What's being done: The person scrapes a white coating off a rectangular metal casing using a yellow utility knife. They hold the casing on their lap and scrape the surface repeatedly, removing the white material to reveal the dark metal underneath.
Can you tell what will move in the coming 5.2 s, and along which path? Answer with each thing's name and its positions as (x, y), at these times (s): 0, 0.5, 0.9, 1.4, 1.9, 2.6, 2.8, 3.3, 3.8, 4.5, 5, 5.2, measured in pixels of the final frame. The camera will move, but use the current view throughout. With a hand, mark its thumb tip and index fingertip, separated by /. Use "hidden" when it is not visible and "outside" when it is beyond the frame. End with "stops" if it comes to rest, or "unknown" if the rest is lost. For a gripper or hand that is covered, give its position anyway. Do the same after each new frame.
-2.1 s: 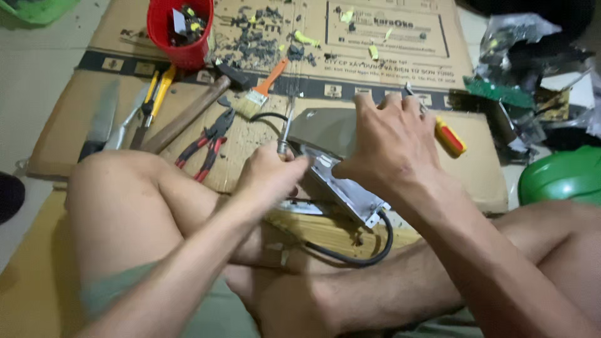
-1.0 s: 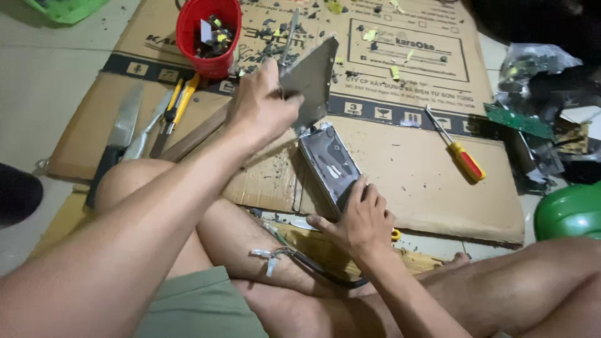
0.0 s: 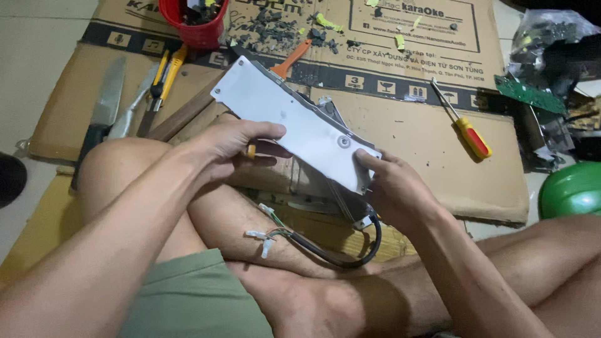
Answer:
white metal cover plate: (295, 124) (377, 134) (407, 134) (343, 149) (341, 151) (367, 153) (366, 151) (369, 145) (395, 153) (390, 144) (374, 146) (376, 143)
rectangular metal casing with black cables: (344, 186) (344, 186) (344, 186) (344, 186) (344, 186) (344, 186) (344, 186) (344, 186) (368, 179) (343, 169) stops
small amber-handled flat screwdriver: (251, 149) (258, 134) (289, 157) (296, 161) (298, 162) (279, 164) stops
red and black pliers: (226, 133) (226, 133) (226, 133) (226, 133) (226, 133) (236, 125) (239, 125) (241, 122) (238, 134) stops
left hand: (290, 133)/(282, 134) (274, 130)/(266, 137) (302, 160)/(296, 168) (303, 168)/(297, 173) (304, 169)/(295, 173) (244, 142)/(223, 139) (248, 143)/(227, 140) (251, 155)/(238, 143) (383, 149)/(370, 139) (233, 130)/(217, 128) (227, 146)/(220, 143) (249, 174)/(238, 173)
right hand: (353, 147)/(352, 148) (414, 165)/(416, 159) (424, 181)/(424, 171) (359, 223)/(358, 212) (361, 190)/(380, 177) (397, 202)/(399, 190) (390, 187)/(396, 178) (395, 181)/(387, 181) (412, 178)/(405, 184) (394, 184)/(393, 192) (385, 183)/(389, 184) (388, 179)/(390, 184)

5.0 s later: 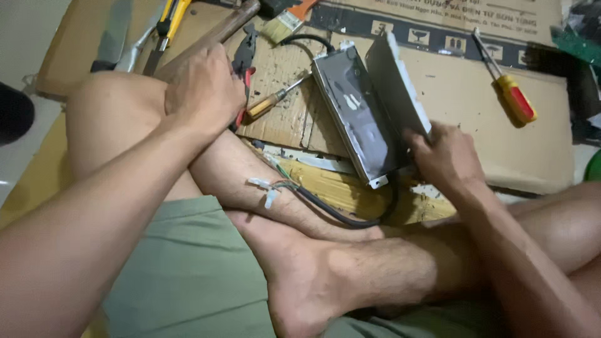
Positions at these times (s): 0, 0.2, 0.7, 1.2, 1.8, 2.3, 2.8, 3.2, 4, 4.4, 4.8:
white metal cover plate: (398, 92) (401, 85) (405, 97) (407, 103) (414, 98) (406, 102) (405, 103) (405, 105) (394, 112) (394, 112) (393, 124)
yellow-handled knife: (329, 163) (329, 163) (343, 163) (342, 165) (295, 140) (293, 102) (287, 102) (266, 123) (345, 49) (353, 61) (342, 51)
red and black pliers: (242, 68) (242, 68) (242, 68) (242, 68) (242, 68) (242, 68) (242, 68) (244, 79) (339, 80) stops
left hand: (231, 77)/(224, 74) (255, 110)/(243, 110) (338, 165)/(335, 165) (341, 165)/(331, 160) (289, 126)/(287, 128) (278, 65)/(285, 59) (306, 97)/(290, 89) (279, 86)/(256, 73) (360, 46)/(349, 71) (365, 63)/(348, 91) (348, 56)/(334, 77)
right hand: (408, 134)/(412, 138) (412, 128)/(413, 137) (412, 147)/(407, 149) (414, 146)/(412, 154) (422, 143)/(417, 151) (420, 147)/(415, 151) (415, 149)/(410, 146) (417, 152)/(413, 150) (411, 157)/(426, 165) (415, 158)/(427, 165) (416, 160)/(416, 169)

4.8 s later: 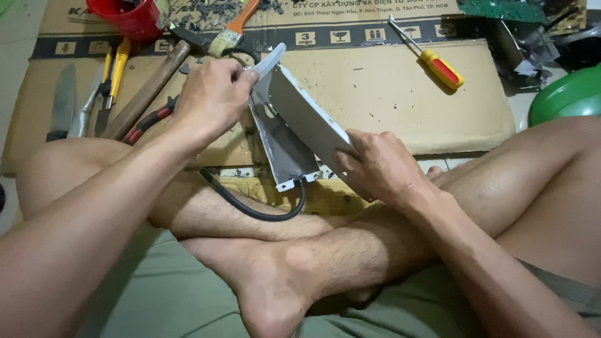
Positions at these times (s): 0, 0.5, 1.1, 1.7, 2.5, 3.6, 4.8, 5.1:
white metal cover plate: (316, 125) (314, 124) (319, 133) (321, 132) (314, 132) (316, 137) (311, 134) (312, 133)
yellow-handled knife: (256, 72) (260, 80) (284, 89) (292, 84) (264, 77) (288, 81) (276, 73) (279, 76)
left hand: (251, 77)/(248, 98) (253, 83)/(255, 104) (266, 93)/(273, 103) (285, 89)/(283, 125) (261, 86)/(263, 109) (280, 93)/(283, 118) (270, 76)/(274, 88) (268, 86)/(274, 108)
right hand: (345, 151)/(349, 160) (347, 153)/(347, 159) (339, 155)/(347, 164) (335, 156)/(346, 161) (342, 161)/(345, 168) (343, 160)/(345, 167) (338, 167)/(348, 166) (337, 167)/(347, 168)

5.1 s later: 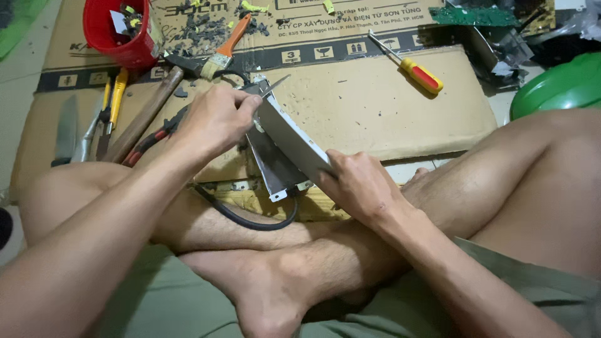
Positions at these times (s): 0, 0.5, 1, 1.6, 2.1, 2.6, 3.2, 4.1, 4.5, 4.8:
yellow-handled knife: (262, 93) (275, 99) (263, 92) (275, 100) (271, 99) (271, 102) (258, 95) (270, 102) (265, 98) (266, 103)
left hand: (252, 103)/(260, 123) (265, 104)/(270, 125) (257, 105)/(263, 117) (265, 109)/(273, 121) (261, 101)/(264, 120) (260, 108)/(261, 137) (251, 105)/(254, 128) (257, 107)/(257, 135) (255, 101)/(252, 133) (256, 109)/(257, 138)

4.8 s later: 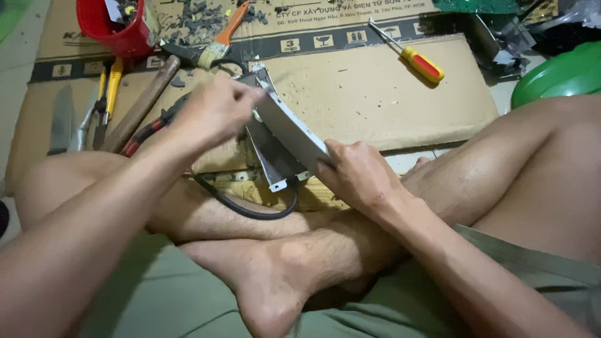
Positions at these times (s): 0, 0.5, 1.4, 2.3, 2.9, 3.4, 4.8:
white metal cover plate: (297, 135) (296, 133) (296, 133) (295, 129) (284, 134) (286, 133) (285, 138)
yellow-handled knife: (265, 89) (260, 82) (264, 85) (252, 77) (232, 90) (233, 87) (232, 103)
left hand: (254, 96)/(256, 125) (251, 90)/(249, 118) (255, 93)/(261, 111) (247, 87)/(249, 117) (228, 90)/(214, 112) (225, 89)/(217, 110) (226, 104)/(225, 125)

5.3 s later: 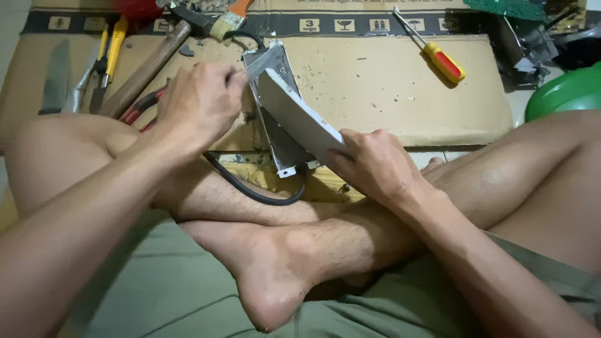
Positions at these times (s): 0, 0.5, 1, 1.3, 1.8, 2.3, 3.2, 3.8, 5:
yellow-handled knife: (250, 71) (259, 74) (258, 70) (260, 70) (260, 69) (248, 59) (255, 89) (242, 81) (229, 83)
left hand: (242, 75)/(240, 101) (252, 79)/(245, 100) (252, 73)/(241, 98) (253, 77)/(247, 98) (257, 73)/(247, 99) (239, 62)/(231, 87) (247, 85)/(249, 109) (230, 83)/(228, 106) (221, 86)/(221, 104)
right hand: (334, 154)/(358, 158) (334, 152)/(355, 155) (335, 154)/(354, 155) (336, 153)/(356, 156) (335, 154)/(349, 156) (333, 156)/(353, 157) (291, 114)/(307, 113) (293, 112)/(308, 111) (312, 102)/(322, 100)

